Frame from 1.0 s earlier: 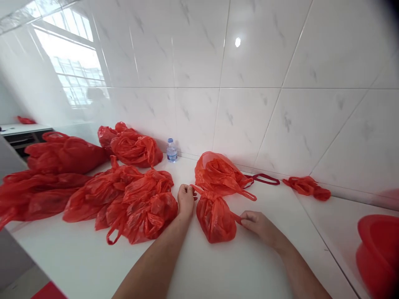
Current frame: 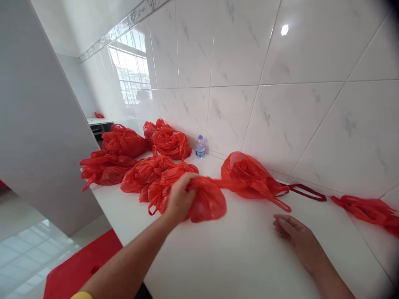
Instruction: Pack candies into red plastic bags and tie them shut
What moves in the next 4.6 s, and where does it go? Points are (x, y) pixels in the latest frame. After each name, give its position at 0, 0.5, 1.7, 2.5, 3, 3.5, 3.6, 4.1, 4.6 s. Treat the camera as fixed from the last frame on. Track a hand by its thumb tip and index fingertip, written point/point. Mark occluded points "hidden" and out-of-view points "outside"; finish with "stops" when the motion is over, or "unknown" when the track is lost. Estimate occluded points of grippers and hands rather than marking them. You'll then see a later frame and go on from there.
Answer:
filled red plastic bag: (203, 199) (147, 189) stops
red plastic bag with loop handles: hidden hidden hidden (267, 222) (256, 222) (258, 211) (262, 213) (287, 232) (281, 230)
left hand: (191, 189)/(200, 179) (167, 186)/(159, 172) (248, 208)/(256, 192) (253, 206)/(257, 209) (246, 197)/(245, 197) (241, 192)/(245, 192) (247, 200)/(250, 196) (279, 239)/(283, 240) (273, 227)/(267, 229)
right hand: (279, 220)/(275, 217) (275, 220)/(270, 216) (263, 216)/(257, 211) unknown

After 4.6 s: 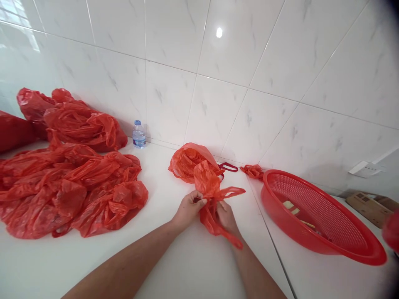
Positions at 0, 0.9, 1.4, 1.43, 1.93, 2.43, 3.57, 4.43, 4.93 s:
red plastic bag with loop handles: (212, 199) (217, 212) (210, 202) (210, 204) (206, 199) (205, 205) (210, 216) (209, 219) (203, 216)
left hand: (206, 199)/(203, 202) (209, 223)/(214, 212) (199, 194)/(196, 202) (199, 195)/(196, 202) (175, 180)/(174, 174) (198, 202)/(201, 195) (204, 227)/(206, 205) (202, 234)/(207, 208) (199, 203)/(204, 195)
right hand: (214, 200)/(211, 202) (233, 194)/(231, 196) (232, 194)/(231, 190) (227, 197)/(224, 192) (215, 210)/(215, 195) (212, 216)/(211, 207) (222, 204)/(220, 203) (216, 205)/(218, 202) (205, 219)/(203, 210)

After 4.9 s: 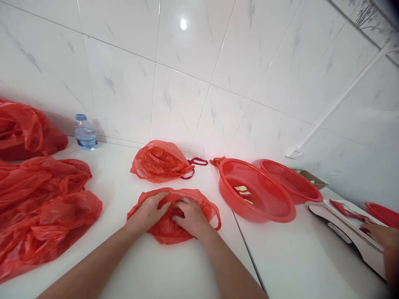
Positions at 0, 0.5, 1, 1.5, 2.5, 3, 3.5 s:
red plastic bag with loop handles: (171, 216) (180, 212) (183, 219) (178, 216) (178, 217) (176, 211) (176, 211)
red plastic colander basket: (254, 191) (254, 191) (254, 191) (262, 199) (264, 219) stops
yellow and red candy packets: (243, 190) (243, 190) (243, 190) (243, 190) hidden hidden (252, 204)
left hand: (167, 203)/(172, 193) (157, 192)/(156, 181) (152, 195)/(154, 188) (145, 190)/(150, 182) (143, 189)/(146, 182) (141, 188)/(142, 184) (141, 188)/(143, 184)
right hand: (174, 218)/(172, 210) (177, 213)/(170, 209) (223, 197)/(229, 184) (238, 239)/(239, 223) unknown

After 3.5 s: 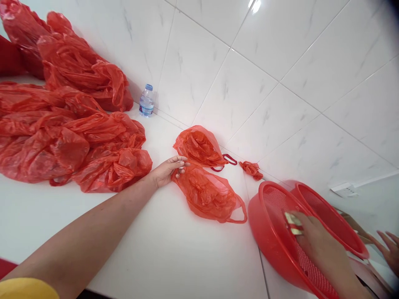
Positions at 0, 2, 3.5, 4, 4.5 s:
yellow and red candy packets: (293, 223) (197, 185) stops
red candy packets: hidden (296, 218) (212, 192) stops
red and white candy packet: hidden hidden hidden (280, 226) (231, 195)
right hand: (299, 229)/(291, 214) (290, 221)/(295, 215) (274, 222)/(270, 213) (276, 226)/(280, 229) (235, 198)/(231, 186)

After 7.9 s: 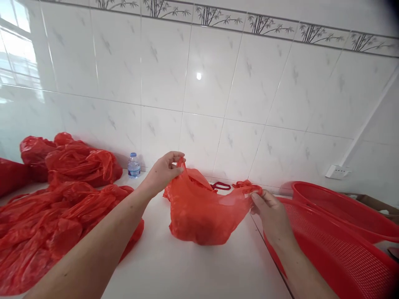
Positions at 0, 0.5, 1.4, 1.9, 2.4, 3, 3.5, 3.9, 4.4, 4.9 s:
red plastic bag with loop handles: (203, 212) (196, 213) (199, 225) (199, 223) (197, 224) (199, 230) (200, 239) (210, 252) (210, 261) (210, 260)
left hand: (184, 170)/(184, 157) (181, 214)/(171, 191) (182, 212)/(187, 208) (182, 210)/(190, 210) (186, 210)/(186, 211) (187, 211)/(187, 216) (192, 203)/(194, 214) (211, 222)/(210, 217) (202, 215)/(205, 209) (204, 218)/(208, 217)
right hand: (252, 193)/(247, 194) (216, 212)/(218, 193) (223, 211)/(212, 203) (216, 213)/(207, 208) (215, 218)/(205, 215) (219, 208)/(214, 214) (209, 214)/(200, 210) (210, 211)/(205, 222) (205, 217)/(202, 216) (217, 208)/(206, 216)

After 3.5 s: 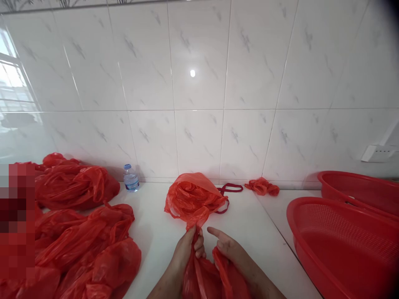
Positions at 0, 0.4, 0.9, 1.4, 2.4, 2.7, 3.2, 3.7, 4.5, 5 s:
red plastic bag with loop handles: (211, 276) (227, 297) outside outside outside outside outside outside (220, 289) (86, 240)
left hand: (196, 221)/(201, 235) (223, 249)/(222, 239) (210, 240)/(213, 227) (213, 243)/(219, 241) (219, 255)/(217, 257) (214, 251)/(209, 256) outside outside (197, 273)/(205, 250) (93, 245)/(80, 227)
right hand: (219, 239)/(207, 228) (220, 233)/(216, 247) (214, 241)/(211, 237) (229, 224)/(216, 235) (226, 245)/(218, 236) (234, 228)/(229, 225) (244, 229)/(236, 226) (243, 228)/(235, 228) (238, 227)/(236, 227) (238, 230)/(234, 232)

